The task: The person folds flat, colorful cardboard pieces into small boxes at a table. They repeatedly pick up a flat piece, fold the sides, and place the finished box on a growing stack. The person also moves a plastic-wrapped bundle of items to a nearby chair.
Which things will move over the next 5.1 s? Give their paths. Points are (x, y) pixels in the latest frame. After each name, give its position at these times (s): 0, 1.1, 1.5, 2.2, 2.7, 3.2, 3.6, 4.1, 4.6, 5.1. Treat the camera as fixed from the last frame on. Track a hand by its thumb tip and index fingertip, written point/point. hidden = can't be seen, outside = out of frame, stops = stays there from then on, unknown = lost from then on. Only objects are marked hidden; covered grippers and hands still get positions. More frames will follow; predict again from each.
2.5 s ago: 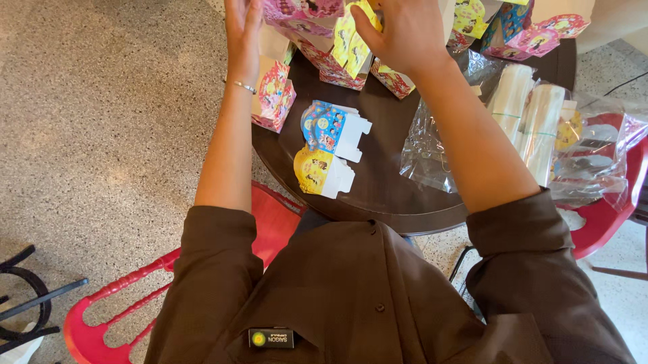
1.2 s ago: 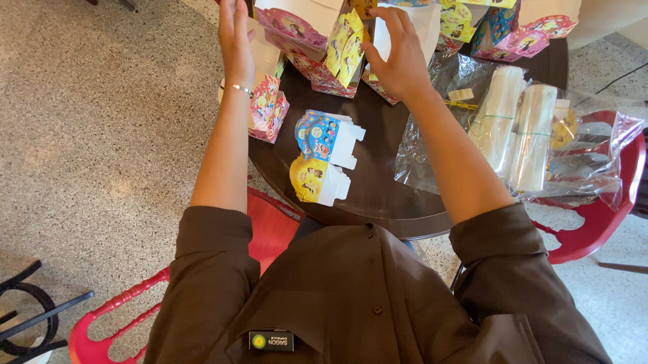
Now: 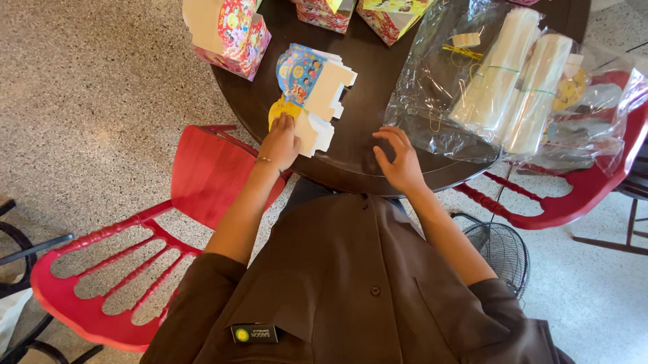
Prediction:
colorful cartoon cardboard box: (310, 101) (406, 160) (394, 190) (394, 170) (401, 171) (396, 168) (389, 168) stops
left hand: (297, 134)/(290, 113) (380, 163)/(379, 132) (350, 193)/(372, 176) (361, 171)/(358, 150) (379, 196)/(375, 161) (377, 169)/(377, 158) (367, 153)/(367, 147) (362, 149)/(359, 131) (369, 166)/(358, 141) (369, 172)/(355, 138)
right hand: (376, 149)/(377, 134) (409, 175)/(425, 139) (420, 203)/(412, 179) (432, 185)/(427, 167) (418, 166)/(411, 146) (409, 159)/(410, 151) (390, 149)/(388, 140) (409, 147)/(413, 139) (401, 168)/(405, 180) (395, 180)/(407, 186)

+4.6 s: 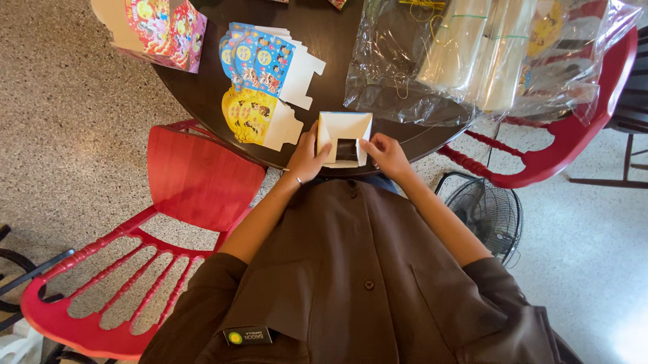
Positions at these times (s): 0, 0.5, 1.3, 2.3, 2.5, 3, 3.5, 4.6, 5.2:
colorful cartoon cardboard box: (344, 140) (343, 144) (338, 145) (338, 142) (337, 143) (339, 148) (340, 148) (330, 126) (284, 118)
left hand: (330, 146)/(316, 121) (332, 152)/(312, 119) (326, 148)/(304, 119) (328, 157)/(315, 159) (328, 157)/(314, 146) (332, 158)/(313, 128) (331, 154)/(311, 127) (320, 151)/(303, 124) (272, 148)/(252, 133)
right hand: (364, 143)/(372, 154) (359, 157)/(373, 161) (355, 143)/(369, 155) (353, 156)/(358, 160) (352, 156)/(361, 162) (346, 150)/(367, 132) (348, 163)/(370, 131) (352, 137)/(365, 112) (306, 126)/(307, 98)

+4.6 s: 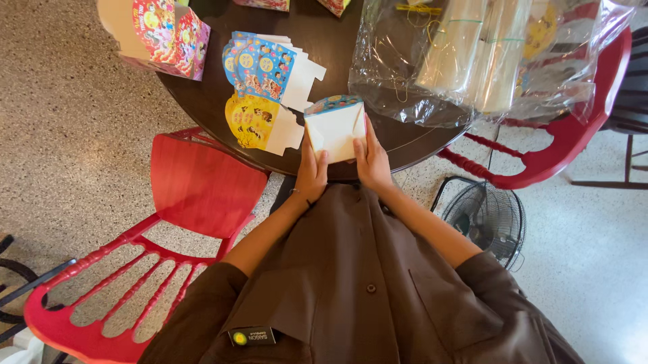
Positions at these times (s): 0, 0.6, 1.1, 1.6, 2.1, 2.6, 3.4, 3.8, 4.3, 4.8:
colorful cartoon cardboard box: (335, 128) (290, 121) (281, 140) (336, 156) (352, 167) (354, 175) (350, 147) (377, 84) outside hidden
left hand: (325, 153)/(308, 127) (279, 150)/(259, 135) (244, 157)/(272, 143) (302, 147)/(331, 143) (338, 147)/(344, 143) (346, 162)/(355, 147) (320, 130)/(320, 112) (298, 99)/(290, 74) (265, 110)/(267, 98) (301, 116)/(307, 112)
right hand: (357, 139)/(369, 114) (311, 129)/(313, 101) (302, 148)/(290, 125) (357, 149)/(348, 119) (372, 161)/(370, 134) (369, 158)/(367, 131) (382, 140)/(376, 118) (403, 88)/(400, 65) outside outside

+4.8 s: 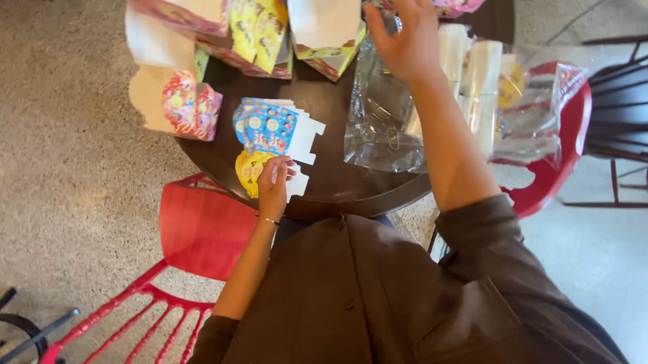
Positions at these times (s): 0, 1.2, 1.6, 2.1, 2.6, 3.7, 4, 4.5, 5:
clear plastic bag with rolled cellophane bundles: (466, 96) (441, 102) (433, 107) (416, 112) (410, 115) (238, 113) (291, 95) (266, 121) (194, 244)
left hand: (285, 164)/(291, 160) (443, 126)/(412, 122) (429, 131)/(401, 129) (397, 142)/(378, 135) (416, 145)/(388, 135) (276, 155)/(260, 146) (311, 120)/(304, 119) (289, 142)/(271, 165) (272, 237)/(257, 239)
right hand: (403, 31)/(413, 7) (497, 155)/(511, 149) (487, 159)/(494, 155) (481, 158)/(487, 150) (438, 164)/(461, 137) (417, 172)/(409, 161) (402, 204)/(393, 196) (402, 210)/(395, 204) (424, 161)/(423, 148)

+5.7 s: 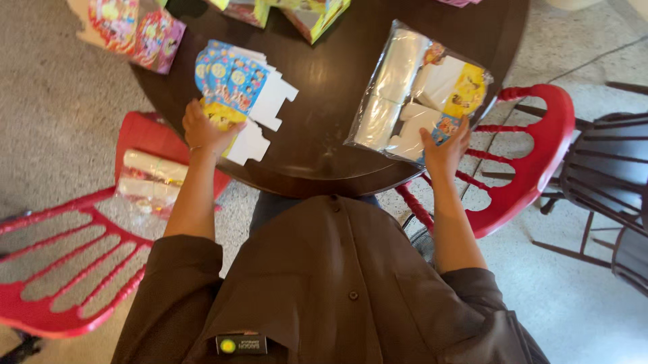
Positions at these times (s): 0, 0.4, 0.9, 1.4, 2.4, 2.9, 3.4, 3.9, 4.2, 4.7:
colorful cartoon cardboard box: (238, 107) (238, 107) (245, 107) (264, 114) (310, 183) (317, 153) (325, 155) (326, 163) (325, 160) (321, 156)
left hand: (245, 127)/(194, 101) (242, 130)/(195, 98) (251, 138)/(216, 106) (234, 139)/(224, 109) (276, 196)/(290, 173) (302, 151)/(291, 117) (305, 150)/(304, 127) (308, 179)/(309, 161) (314, 153)/(310, 143) (292, 146)/(290, 124)
right hand: (422, 133)/(469, 116) (364, 127)/(372, 104) (272, 162)/(268, 145) (268, 142)/(275, 123) (356, 200)/(337, 178) (350, 186)/(356, 146) (348, 138)/(341, 124) (357, 163)/(343, 155) (335, 152)/(339, 140) (354, 148)/(359, 142)

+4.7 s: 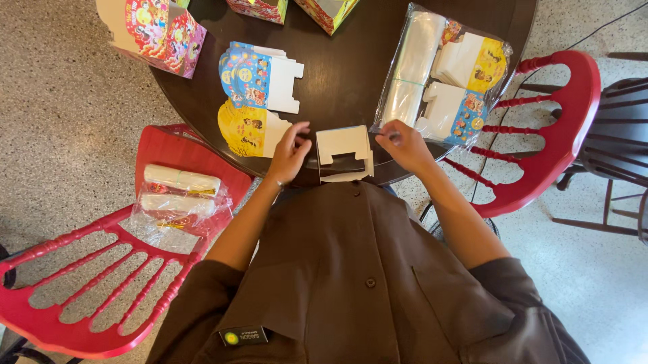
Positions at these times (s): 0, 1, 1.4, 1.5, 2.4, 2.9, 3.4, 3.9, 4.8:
colorful cartoon cardboard box: (344, 154) (345, 152) (340, 149) (340, 150) (343, 137) (342, 131) (342, 124) (344, 113) (360, 48)
left hand: (315, 146)/(310, 125) (338, 163)/(309, 130) (338, 157)/(303, 129) (333, 156)/(304, 129) (333, 157)/(331, 160) (333, 138)/(311, 120) (331, 144)/(313, 122) (328, 131)/(319, 114) (292, 107)/(237, 76)
right hand: (377, 142)/(380, 136) (355, 156)/(373, 156) (354, 151)/(371, 155) (355, 149)/(369, 156) (358, 155)/(360, 156) (354, 138)/(367, 145) (358, 137)/(370, 116) (378, 120)/(379, 106) (329, 153)/(323, 145)

